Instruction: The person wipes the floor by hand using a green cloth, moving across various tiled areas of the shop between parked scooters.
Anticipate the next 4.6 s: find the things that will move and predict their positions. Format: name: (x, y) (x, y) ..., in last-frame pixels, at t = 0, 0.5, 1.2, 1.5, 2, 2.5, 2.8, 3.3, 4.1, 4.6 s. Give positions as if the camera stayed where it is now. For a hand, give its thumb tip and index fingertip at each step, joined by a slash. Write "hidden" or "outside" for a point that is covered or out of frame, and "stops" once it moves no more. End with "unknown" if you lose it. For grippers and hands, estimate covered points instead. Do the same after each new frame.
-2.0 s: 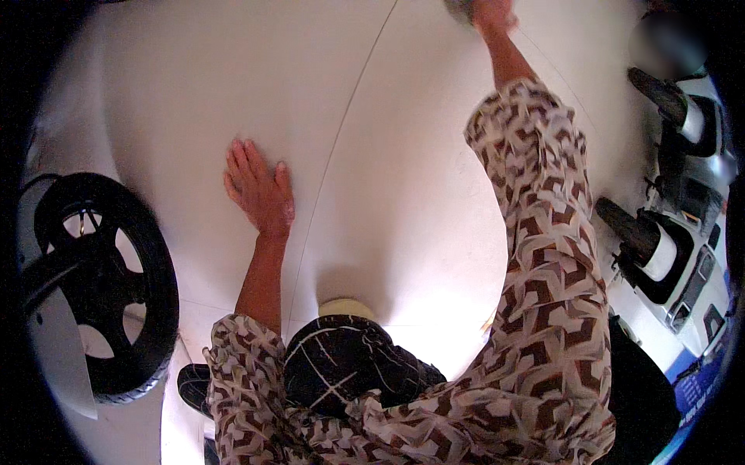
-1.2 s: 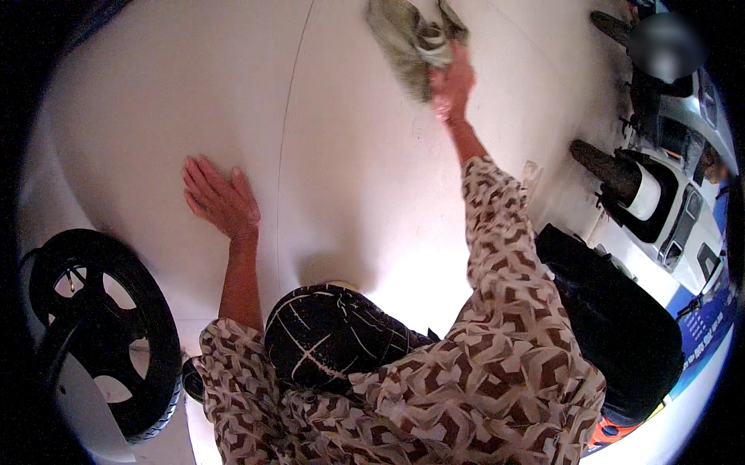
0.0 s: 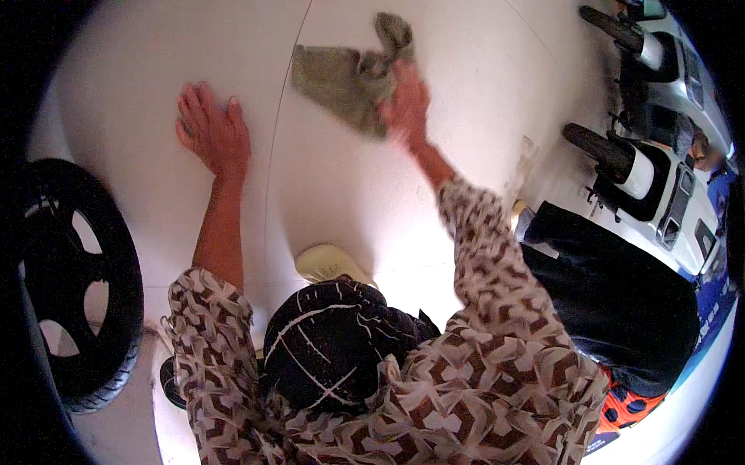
green cloth: (355, 79) (398, 125) (266, 145) (279, 124) (455, 109) (377, 68) (376, 103) (439, 87) (377, 187) (473, 116)
left hand: (238, 98)/(206, 83) (238, 136)/(213, 114) (185, 138)/(157, 123) (190, 125)/(162, 105) (179, 135)/(153, 117) (193, 124)/(166, 103) (196, 126)/(167, 105) (198, 124)/(172, 103) (176, 140)/(150, 122) unknown
right hand: (388, 98)/(411, 70) (385, 143)/(411, 149) (275, 180)/(259, 154) (287, 170)/(272, 154) (431, 118)/(440, 101) (364, 103)/(358, 82) (360, 133)/(357, 112) (389, 95)/(399, 76) (364, 226)/(364, 210) (463, 130)/(473, 116)

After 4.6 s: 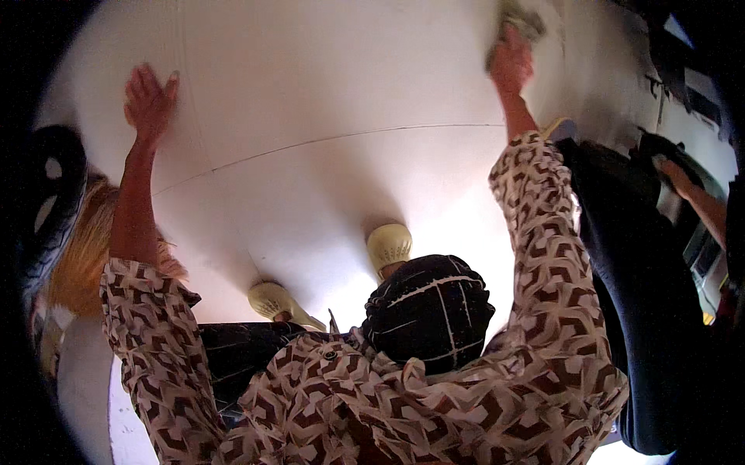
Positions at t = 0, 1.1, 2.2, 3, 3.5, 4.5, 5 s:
green cloth: (518, 29) (399, 58) (441, 133) (231, 191) (81, 323) (104, 300) (72, 291)
right hand: (507, 46)/(518, 29) (372, 70)/(382, 46) (416, 139)/(434, 128) (338, 152)/(345, 131) (326, 158)/(332, 137) stops

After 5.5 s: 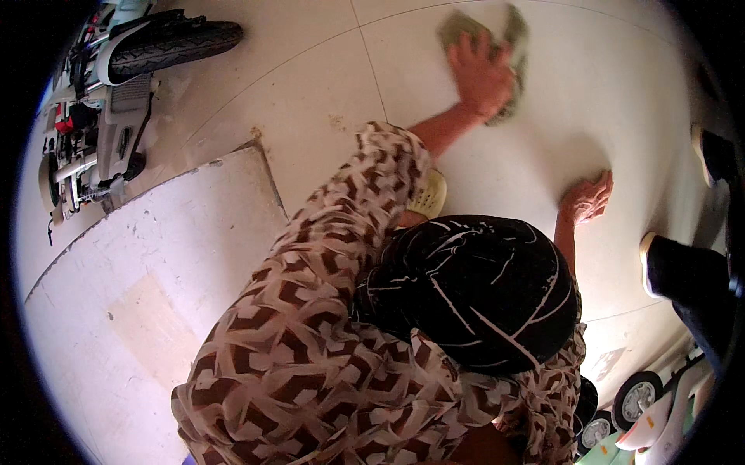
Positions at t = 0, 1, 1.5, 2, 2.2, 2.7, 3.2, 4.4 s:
green cloth: (485, 60) (413, 46) (358, 7) (469, 111) (323, 62) (344, 181) (332, 52) (569, 178)
left hand: (503, 70)/(500, 47) (414, 39)/(402, 20) (373, 4)/outside (467, 121)/(478, 96) (326, 55)/(318, 45) (351, 194)/(337, 173) (325, 52)/(314, 42) (536, 105)/(524, 67)
right hand: (592, 179)/(606, 169) (594, 176)/(608, 165) (598, 175)/(613, 164) (587, 172)/(601, 161) (591, 177)/(606, 166) (589, 177)/(606, 167) (593, 176)/(608, 169) (553, 204)/(554, 171)

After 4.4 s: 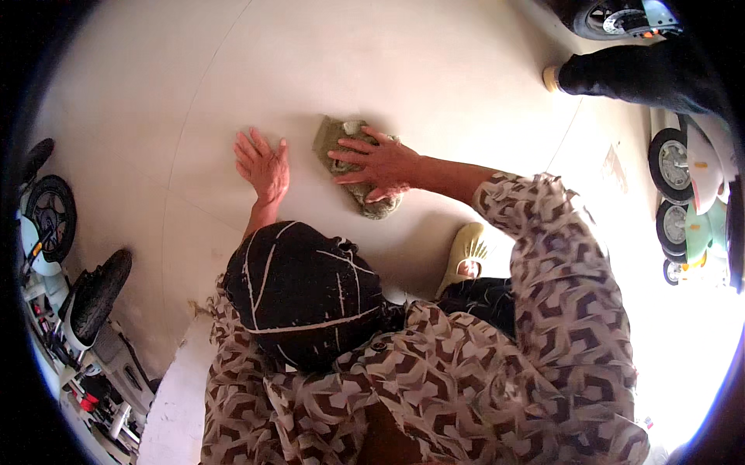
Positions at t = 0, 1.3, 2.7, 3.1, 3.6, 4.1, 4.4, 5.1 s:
green cloth: (359, 163) (440, 25) outside (380, 65) (544, 126) (553, 154) (585, 191) (533, 199)
right hand: (365, 198)/(338, 175) (415, 43)/(415, 7) outside (378, 89)/(364, 54) (533, 118)/(553, 118) (538, 163)/(554, 145) (576, 182)/(594, 185) (523, 200)/(546, 190)

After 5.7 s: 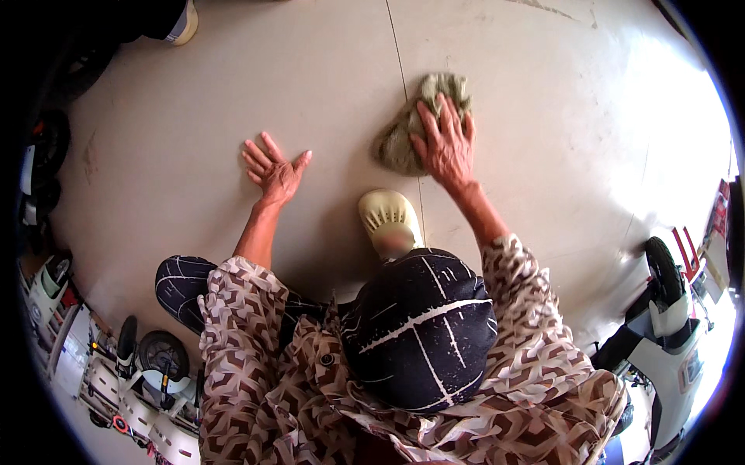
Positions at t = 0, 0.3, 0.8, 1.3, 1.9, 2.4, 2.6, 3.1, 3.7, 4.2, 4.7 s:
green cloth: (424, 122) (432, 54) (488, 18) (415, 130) (453, 227) (540, 82) (495, 8) (380, 129) (290, 131) (292, 209) (200, 132)
right hand: (414, 132)/(424, 101) (409, 61)/(425, 35) (479, 23)/(489, 3) (408, 148)/(411, 116) (448, 252)/(448, 229) (539, 80)/(560, 75) (480, 9)/(506, 1) (400, 140)/(380, 119) (304, 143)/(289, 123) (397, 76)/(375, 58) (426, 90)/(405, 66)

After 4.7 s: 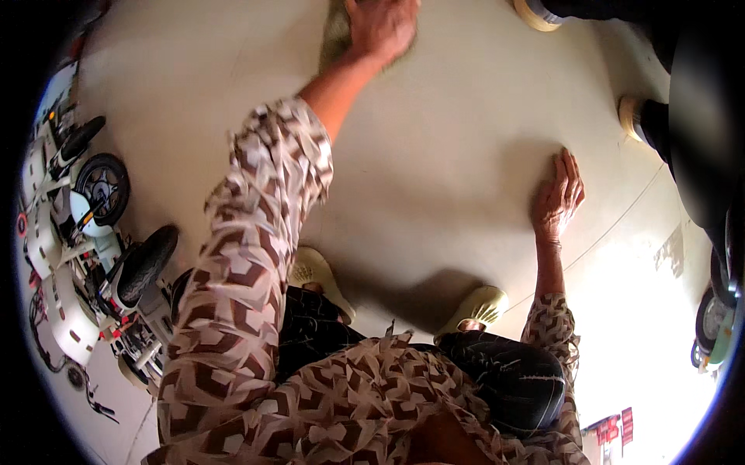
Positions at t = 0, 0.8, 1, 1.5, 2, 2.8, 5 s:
green cloth: (361, 29) (439, 195) (423, 178) (452, 185) (551, 124) (386, 104) (312, 17)
left hand: outside (487, 239)/(502, 214) (453, 198)/(465, 167) (461, 201)/(473, 175) (566, 138)/(574, 119) (392, 104)/(404, 98) (322, 13)/(319, 4)
right hand: (554, 179)/(559, 153) (528, 168)/(530, 145) (515, 159)/(517, 140) (617, 230)/(631, 231) (591, 222)/(606, 221) (578, 217)/(596, 209) unknown

